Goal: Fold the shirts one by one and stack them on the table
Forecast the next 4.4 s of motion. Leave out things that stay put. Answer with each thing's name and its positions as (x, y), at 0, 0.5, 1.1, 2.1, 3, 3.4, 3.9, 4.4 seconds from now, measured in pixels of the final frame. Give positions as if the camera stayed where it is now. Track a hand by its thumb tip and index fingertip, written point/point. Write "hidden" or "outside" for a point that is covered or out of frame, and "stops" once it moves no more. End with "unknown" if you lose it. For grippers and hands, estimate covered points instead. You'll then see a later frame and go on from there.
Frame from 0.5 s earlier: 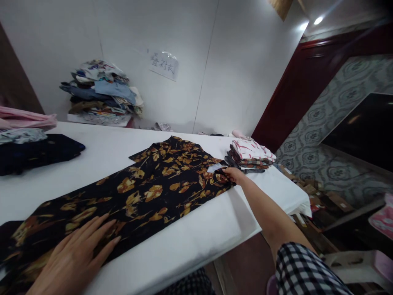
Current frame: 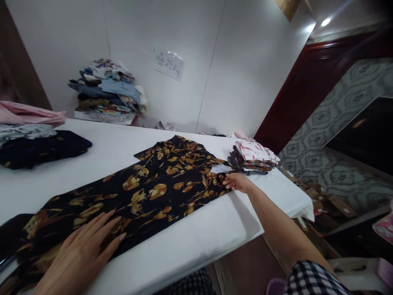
black shirt with gold floral print: (152, 188) (152, 196) (152, 196) (174, 182) (160, 177) (149, 183) (140, 188) (151, 191)
left hand: (115, 236)/(119, 218) (114, 238)/(117, 219) (112, 244)/(117, 223) (142, 152)/(136, 151) (178, 202)/(186, 202) (177, 206)/(178, 210) (176, 208)/(176, 210) (122, 183)/(121, 172)
right hand: (225, 176)/(225, 180) (219, 180)/(220, 173) (210, 188)/(208, 179) (200, 187)/(197, 178) (195, 150)/(194, 148) (167, 167)/(173, 170) (165, 167)/(169, 168) (221, 114)/(216, 113)

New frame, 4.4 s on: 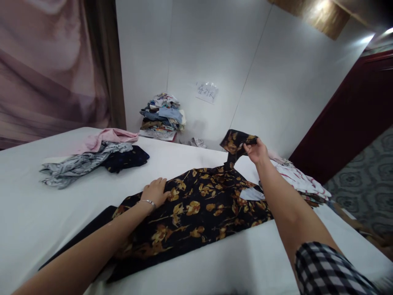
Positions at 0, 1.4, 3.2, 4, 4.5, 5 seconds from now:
black shirt with gold floral print: (196, 206) (204, 211) (200, 210) (201, 212) (196, 211) (194, 210)
left hand: (168, 191)/(168, 181) (177, 195)/(173, 194) (155, 207)/(156, 210) (174, 179)/(186, 185) (186, 198)/(187, 191) (185, 205)/(187, 195)
right hand: (256, 138)/(252, 137) (283, 144)/(274, 144) (297, 168)/(294, 165) (220, 160)/(215, 159) (230, 178)/(225, 171) (238, 181)/(233, 181)

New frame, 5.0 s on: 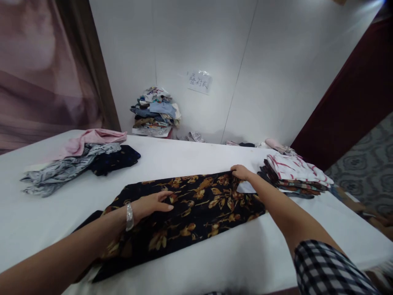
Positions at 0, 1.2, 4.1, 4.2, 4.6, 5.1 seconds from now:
black shirt with gold floral print: (187, 209) (191, 212) (224, 205) (224, 204) (223, 201) (193, 208)
left hand: (173, 207)/(178, 194) (135, 192)/(133, 197) unknown
right hand: (234, 174)/(229, 175) (235, 172)/(232, 170) (225, 182)/(223, 179) (226, 182)/(223, 178) (197, 214)/(193, 203) (228, 182)/(226, 179)

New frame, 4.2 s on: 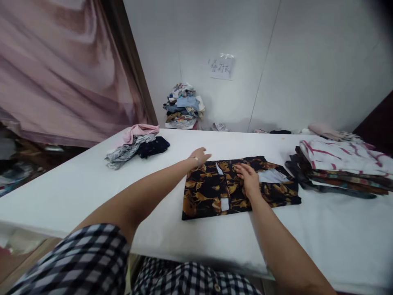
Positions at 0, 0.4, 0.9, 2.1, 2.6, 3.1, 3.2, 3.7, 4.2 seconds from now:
black shirt with gold floral print: (238, 188) (237, 185) (209, 189) (210, 190) (208, 188) (213, 188) (206, 188) stops
left hand: (212, 157)/(206, 152) (198, 175)/(197, 173) (175, 177)/(171, 174) (176, 178)/(175, 174) (176, 178)/(175, 174) unknown
right hand: (241, 167)/(239, 164) (212, 193)/(209, 184) (245, 168)/(243, 165) (240, 166)/(237, 165) (239, 167)/(236, 163) (242, 164)/(240, 161) (239, 160)/(238, 155) (237, 155)/(234, 153) (242, 167)/(237, 162)

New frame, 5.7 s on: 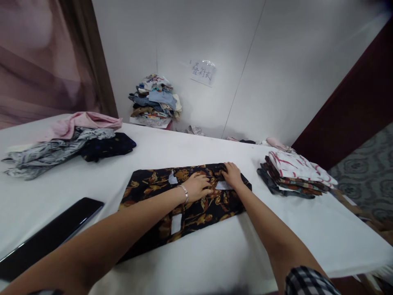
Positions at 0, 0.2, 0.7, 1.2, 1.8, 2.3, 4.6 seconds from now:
black shirt with gold floral print: (190, 206) (186, 201) (189, 202) (190, 196) (189, 194) (194, 198) (192, 207)
left hand: (209, 190)/(210, 189) (172, 184)/(174, 180) (139, 214)/(137, 198) (149, 217)/(149, 201) (221, 230)/(220, 212) (134, 197)/(126, 191) (161, 195)/(153, 184)
right hand: (222, 172)/(220, 165) (212, 180)/(211, 170) (238, 179)/(234, 178) (240, 206)/(233, 202) (234, 207)/(229, 201) (224, 207)/(217, 202) (227, 227)/(228, 213)

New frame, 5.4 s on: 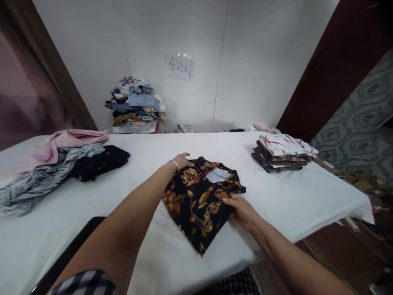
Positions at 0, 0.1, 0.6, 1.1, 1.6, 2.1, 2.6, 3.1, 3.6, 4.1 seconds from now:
black shirt with gold floral print: (204, 197) (202, 187) (202, 197) (202, 199) (201, 199) (200, 201) (200, 200) (200, 203) stops
left hand: (194, 166)/(191, 155) (191, 155)/(187, 144) (172, 219)/(170, 193) (171, 193)/(169, 192) (183, 187)/(180, 194) (177, 186)/(174, 187) (181, 178)/(183, 179) (196, 195)/(193, 182) (200, 201)/(191, 186) (194, 226)/(202, 204)
right hand: (221, 199)/(222, 202) (225, 187)/(223, 185) (231, 207)/(225, 205) (231, 193)/(230, 182) (217, 183)/(215, 175) (215, 176)/(212, 171) (208, 175)/(205, 173) (216, 174)/(213, 163) (201, 200)/(201, 184) (215, 196)/(211, 185)

